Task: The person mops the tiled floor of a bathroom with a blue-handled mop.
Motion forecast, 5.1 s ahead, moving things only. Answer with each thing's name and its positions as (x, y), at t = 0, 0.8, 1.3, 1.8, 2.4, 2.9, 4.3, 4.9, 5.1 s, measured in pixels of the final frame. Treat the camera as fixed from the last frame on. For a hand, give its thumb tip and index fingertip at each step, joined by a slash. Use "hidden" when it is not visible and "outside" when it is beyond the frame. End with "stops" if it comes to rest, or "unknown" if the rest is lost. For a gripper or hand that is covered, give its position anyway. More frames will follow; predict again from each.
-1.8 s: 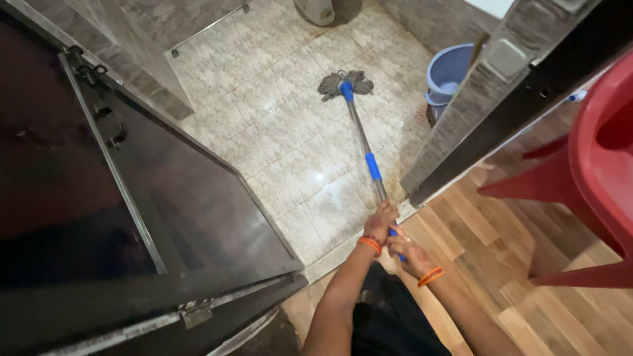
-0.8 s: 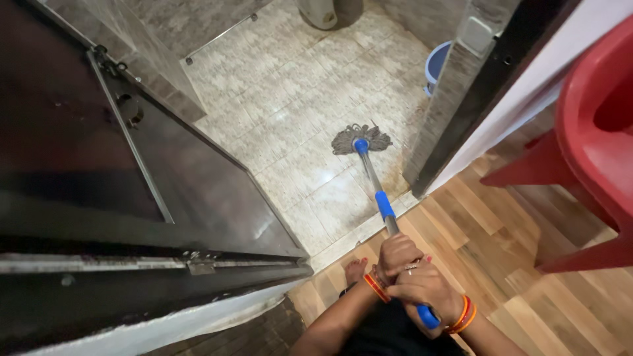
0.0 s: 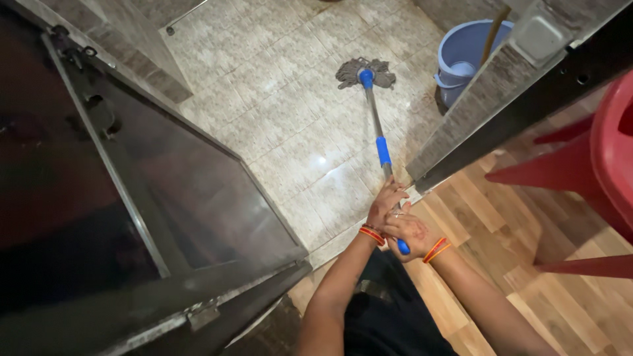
blue-handled string mop: (382, 149) (458, 248) (433, 190) (420, 161) (453, 277) (453, 245) (462, 253) (427, 170) (416, 151)
left hand: (408, 203)/(407, 196) (493, 314)/(478, 313) (456, 250)/(445, 249) (426, 215)/(432, 212) (458, 346)/(461, 336) (480, 309)/(467, 303) (490, 338)/(489, 327) (440, 230)/(433, 228) (417, 216)/(424, 207)
right hand: (391, 240)/(382, 230) outside (443, 282)/(429, 278) (412, 254)/(407, 241) outside outside outside (419, 257)/(424, 262) (412, 244)/(407, 236)

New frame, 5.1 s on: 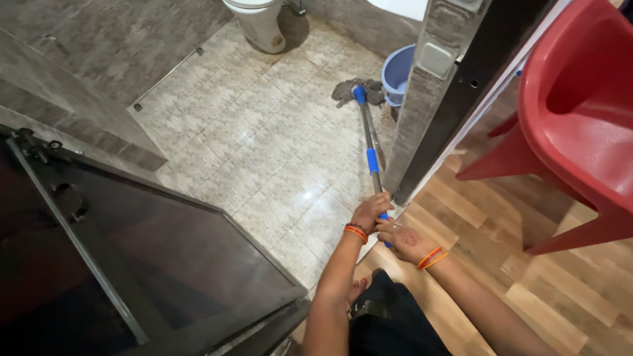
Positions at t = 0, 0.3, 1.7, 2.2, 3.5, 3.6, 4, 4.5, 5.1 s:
blue-handled string mop: (372, 159) (372, 176) (370, 153) (371, 189) (321, 172) (315, 170) (321, 218) (341, 272) (294, 187)
left hand: (388, 219)/(391, 209) (388, 241)/(396, 228) (389, 213)/(390, 206) (394, 249)/(398, 243) (350, 223)/(348, 219) (343, 221)/(341, 218) (360, 271)/(359, 267) (404, 319)/(394, 321) (339, 230)/(335, 220)
right hand: (387, 246)/(381, 240) (395, 272)/(384, 264) (383, 235)/(381, 225) (395, 292)/(387, 282) (350, 255)/(346, 252) (345, 256)/(340, 252) (372, 315)/(355, 307) outside (344, 262)/(329, 256)

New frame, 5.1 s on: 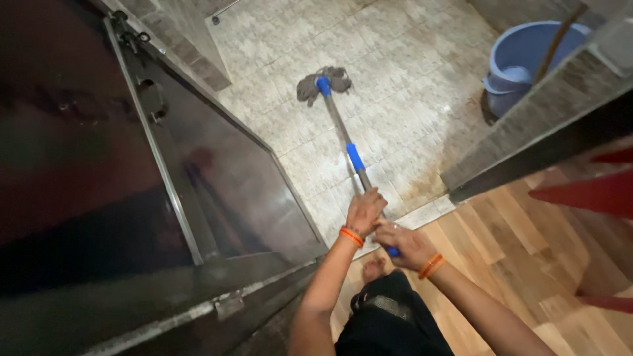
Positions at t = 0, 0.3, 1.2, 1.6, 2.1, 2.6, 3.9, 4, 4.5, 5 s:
blue-handled string mop: (354, 156) (350, 149) (421, 292) (396, 235) (380, 177) (447, 264) (415, 171) (417, 180) (475, 267) (458, 252)
left hand: (387, 216)/(385, 203) (376, 198)/(381, 193) (491, 343)/(481, 345) (448, 287)/(441, 286) (406, 218)/(405, 210) (500, 307)/(495, 303) (425, 224)/(431, 210) (429, 239)/(435, 223) outside/(518, 346) (506, 355)/(511, 340)
right hand: (385, 251)/(372, 240) (388, 240)/(369, 229) outside outside (407, 266)/(393, 258) outside (415, 265)/(416, 254) (420, 276)/(420, 267) outside outside

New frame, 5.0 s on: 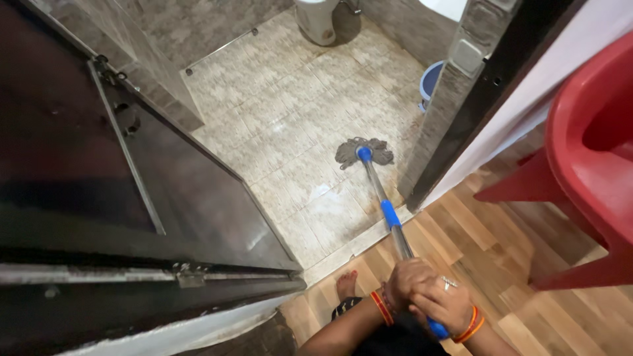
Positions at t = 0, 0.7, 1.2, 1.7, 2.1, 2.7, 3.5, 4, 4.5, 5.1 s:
blue-handled string mop: (389, 212) (370, 151) (390, 204) (396, 215) (376, 171) (372, 158) (389, 211) (374, 151) (384, 189) (388, 203)
left hand: (434, 290)/(437, 277) (393, 207)/(396, 197) (430, 271)/(428, 260) (443, 282)/(443, 278) (414, 231)/(412, 226) (395, 218)/(397, 204) (438, 273)/(434, 267) (394, 207)/(397, 200) (407, 257)/(413, 248) (427, 255)/(423, 249)
right hand: (410, 303)/(412, 297) (390, 238)/(384, 224) (419, 295)/(414, 282) (425, 309)/(421, 307) (403, 250)/(398, 231) (390, 250)/(393, 227) (412, 300)/(411, 298) (384, 228)/(386, 223) (403, 287)/(404, 279) (408, 299)/(409, 291)

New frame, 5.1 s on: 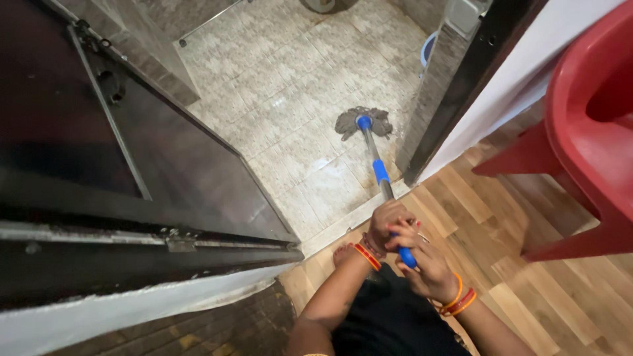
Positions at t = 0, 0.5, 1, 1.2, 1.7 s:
blue-handled string mop: (380, 170) (368, 119) (378, 146) (382, 177) (389, 167)
left hand: (418, 222)/(414, 216) (381, 169)/(383, 164) (404, 206)/(403, 194) (419, 252)/(419, 240) (439, 227)/(433, 223)
right hand: (397, 262)/(398, 255) (380, 202)/(384, 190) (387, 222)/(392, 193) (403, 262)/(387, 244) (418, 258)/(405, 250)

